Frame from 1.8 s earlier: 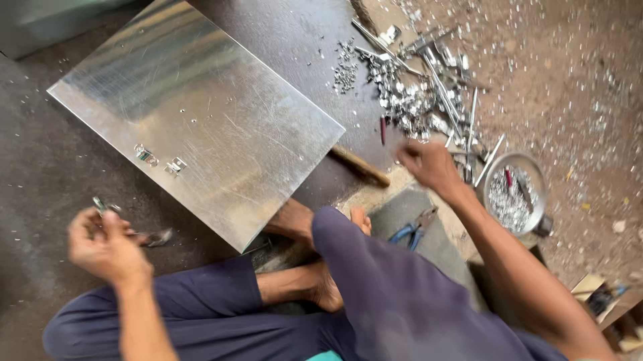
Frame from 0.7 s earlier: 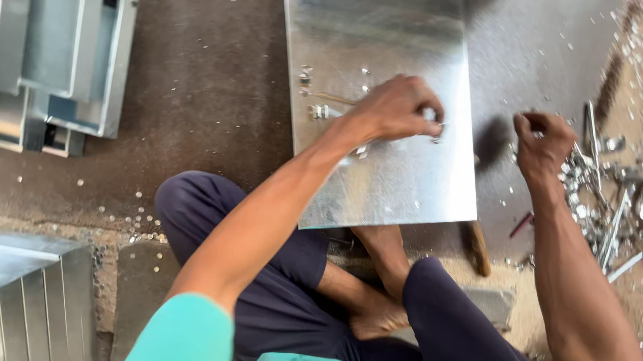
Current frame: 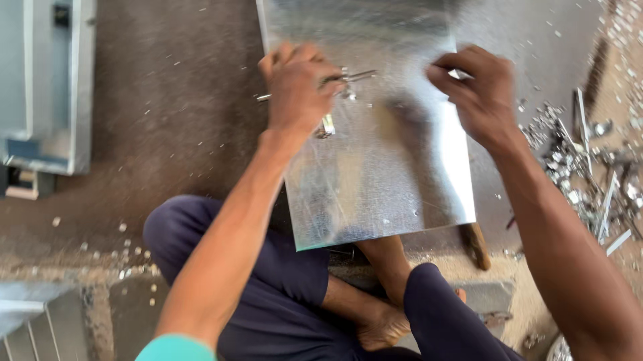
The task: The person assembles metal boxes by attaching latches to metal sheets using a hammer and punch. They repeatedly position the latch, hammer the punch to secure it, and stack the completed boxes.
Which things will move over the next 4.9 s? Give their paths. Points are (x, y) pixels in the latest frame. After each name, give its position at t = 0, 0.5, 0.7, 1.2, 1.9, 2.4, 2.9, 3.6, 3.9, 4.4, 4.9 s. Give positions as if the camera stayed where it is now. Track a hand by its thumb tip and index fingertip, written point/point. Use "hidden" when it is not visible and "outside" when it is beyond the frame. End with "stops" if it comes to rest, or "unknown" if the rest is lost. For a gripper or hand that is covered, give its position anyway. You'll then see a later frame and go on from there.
shiny sheet metal box panel: (367, 115) (367, 115) (367, 115) (367, 115) (367, 115) (367, 115) (367, 115) (353, 100) (359, 111) (572, 173) (384, 131)
sliding latch bolt: (327, 84) (332, 87) (331, 85) (332, 84) (333, 91) (331, 87) (333, 84) (308, 94) (358, 105) (401, 168) (431, 212)
left hand: (350, 85)/(350, 75) (345, 93)/(342, 82) (346, 88)/(345, 80) (344, 86)/(346, 82) (350, 94)/(352, 85) (351, 92)/(350, 82) (352, 89)/(350, 78) (294, 141)/(278, 108) (342, 229)/(322, 126) (542, 318)/outside (380, 270)/(394, 257)
right hand: (431, 71)/(431, 69) (359, 71)/(362, 74) (358, 72)/(361, 71) (363, 68)/(357, 67) (360, 99)/(361, 93) (362, 91)/(363, 92) (357, 88)/(361, 88) (350, 96)/(345, 77) (386, 107)/(380, 78) outside/(607, 184) (443, 167)/(419, 155)

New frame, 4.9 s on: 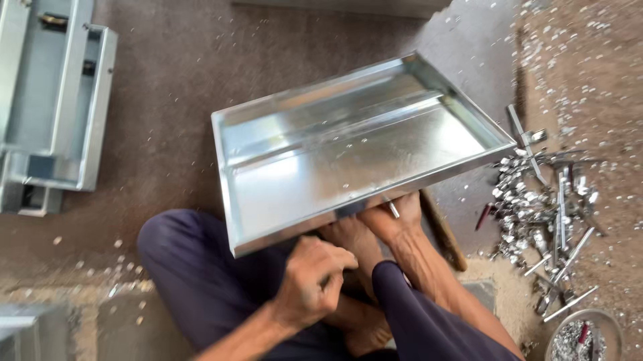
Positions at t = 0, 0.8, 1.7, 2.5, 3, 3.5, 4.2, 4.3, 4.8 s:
shiny sheet metal box panel: (352, 150) (319, 115) (307, 124) (314, 138) (311, 135) (308, 129) (351, 135) (356, 137) (353, 131)
wooden-handled hammer: (438, 226) (438, 226) (423, 197) (374, 167) (370, 160) (477, 223) (460, 137) (468, 135) (472, 122)
sliding latch bolt: (393, 209) (355, 163) (333, 196) (350, 205) (345, 201) (344, 201) (373, 207) (375, 207) (381, 203)
left hand: (345, 249)/(356, 236) (332, 139)/(333, 134) (292, 164)/(304, 150) (307, 167)/(322, 157) (308, 168)/(323, 160) (309, 167)/(324, 159) (336, 185)/(354, 179) (339, 186)/(356, 179) (344, 183)/(357, 178)
right hand: (401, 174)/(380, 165) (350, 192)/(363, 156) (428, 216)/(445, 204) (396, 212)/(392, 213) (393, 201)/(395, 223) (337, 227)/(329, 212) (441, 199)/(455, 194) (443, 195)/(457, 194) (446, 181)/(460, 182)

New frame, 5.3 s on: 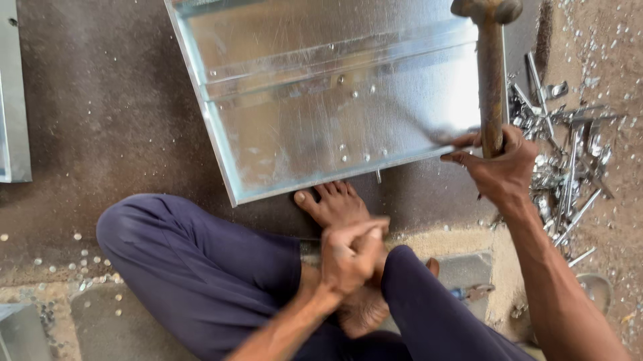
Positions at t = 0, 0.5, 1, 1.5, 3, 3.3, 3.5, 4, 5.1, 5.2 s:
shiny sheet metal box panel: (342, 78) (345, 75) (338, 79) (338, 74) (350, 86) outside outside outside outside outside
wooden-handled hammer: (491, 78) (410, 124) (396, 125) (395, 129) (386, 198) (476, 227) stops
left hand: (355, 200)/(358, 162) (334, 148)/(370, 115) (334, 143)/(369, 111) (330, 141)/(368, 109) (265, 74)/(262, 6) outside outside outside outside outside
right hand: (449, 142)/(466, 137) (417, 177)/(409, 187) (410, 165)/(413, 188) (403, 162)/(410, 187) (425, 182)/(433, 181) (408, 145)/(422, 140) (312, 197)/(309, 166) outside outside outside

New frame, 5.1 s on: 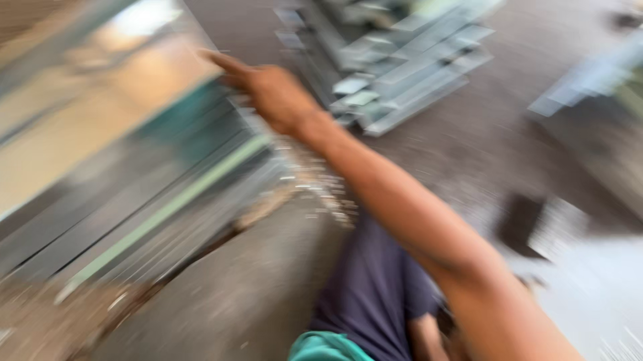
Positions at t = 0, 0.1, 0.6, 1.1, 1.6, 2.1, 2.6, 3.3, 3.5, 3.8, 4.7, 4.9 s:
shiny sheet metal box panel: (95, 110) (122, 94) hidden hidden hidden hidden hidden hidden hidden hidden hidden hidden
shiny sheet metal box panel: hidden hidden outside outside (601, 255) (497, 233) (479, 229) stops
steel anvil block: (553, 229) (553, 229) (553, 229) (533, 217) (544, 276) hidden hidden hidden hidden hidden hidden hidden
left hand: (32, 244)/(11, 233) (111, 208)/(88, 198) (498, 250)/(470, 214) (468, 231)/(501, 221) (515, 276)/(521, 243) (440, 237)/(438, 230) (505, 340)/(496, 334) outside outside outside outside outside
right hand: (239, 89)/(210, 50) (254, 87)/(241, 60) (627, 165)/outside (629, 220)/(635, 217) (611, 319)/(607, 323) (527, 350)/(515, 347) outside outside outside outside outside outside

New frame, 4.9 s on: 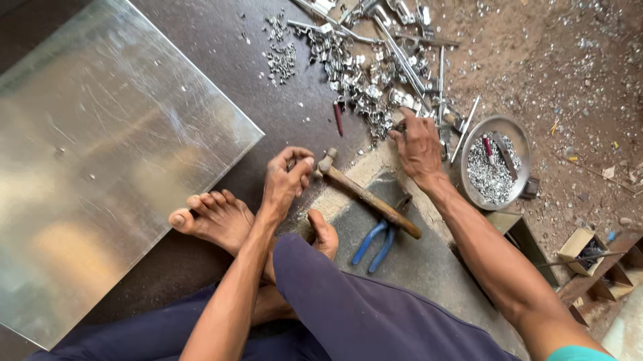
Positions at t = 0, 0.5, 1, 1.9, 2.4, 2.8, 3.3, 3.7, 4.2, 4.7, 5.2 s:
sliding latch bolt: hidden hidden hidden hidden hidden (304, 28) (173, 139) (180, 155) (173, 140) (123, 184) (160, 229)
small metal latch bracket: hidden hidden hidden hidden hidden (92, 200) (82, 205) (66, 219) (55, 238) (87, 221) (171, 244)
left hand: (310, 162)/(312, 156) (322, 166)/(325, 163) (323, 158)/(337, 156) (320, 170)/(324, 170) (208, 161)/(202, 157) (24, 195)/(20, 188) (94, 205)/(79, 194) (86, 224)/(71, 215) (77, 233)/(45, 226) (90, 221)/(69, 210) (87, 159)/(108, 162)
right hand: (394, 133)/(402, 110) (388, 126)/(391, 125) (373, 159)/(373, 155) (437, 134)/(437, 130) (338, 27)/(337, 21) (318, 39)/(317, 16) (201, 135)/(192, 111) (202, 151)/(184, 132) (193, 165)/(193, 167) (161, 196)/(160, 191) (191, 214)/(193, 221)

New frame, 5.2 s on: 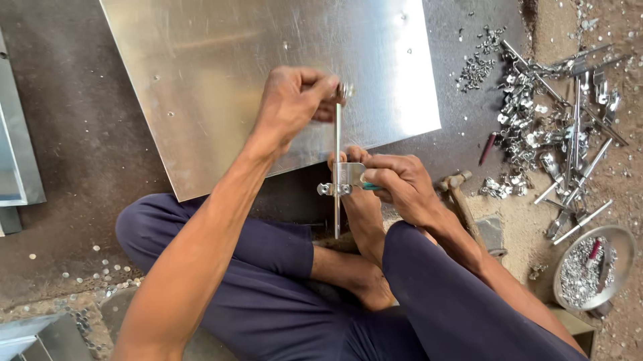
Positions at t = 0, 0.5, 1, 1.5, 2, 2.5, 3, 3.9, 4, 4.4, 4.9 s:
sliding latch bolt: (340, 172) (344, 167) (355, 93) (314, 125) (310, 127) (309, 126) (309, 137) stops
small metal latch bracket: (334, 190) (335, 179) (333, 96) (312, 144) (318, 142) (316, 147) stops
small metal latch bracket: (343, 92) (324, 149) (364, 82) (321, 108) (305, 112) (301, 113) (299, 90) (295, 89) (291, 91) stops
small thin marking tool: hidden hidden hidden hidden hidden hidden hidden (357, 145) (333, 150) (328, 151) (335, 149)
left hand: (335, 80)/(339, 90) (311, 138)/(308, 130) (328, 143)/(331, 135) (289, 176)/(286, 161) (304, 156)/(300, 142) (302, 126)/(288, 114) (298, 84)/(275, 76) (312, 140)/(291, 79) stops
right hand: (373, 177)/(365, 182) (378, 167)/(361, 167) (373, 132)/(358, 115) (353, 138)/(346, 124) (346, 142)/(325, 123) (351, 138)/(324, 120) (347, 145)/(319, 127) (342, 147)/(345, 136) (324, 153)/(324, 143) (321, 157)/(318, 146) (323, 149)/(321, 142)

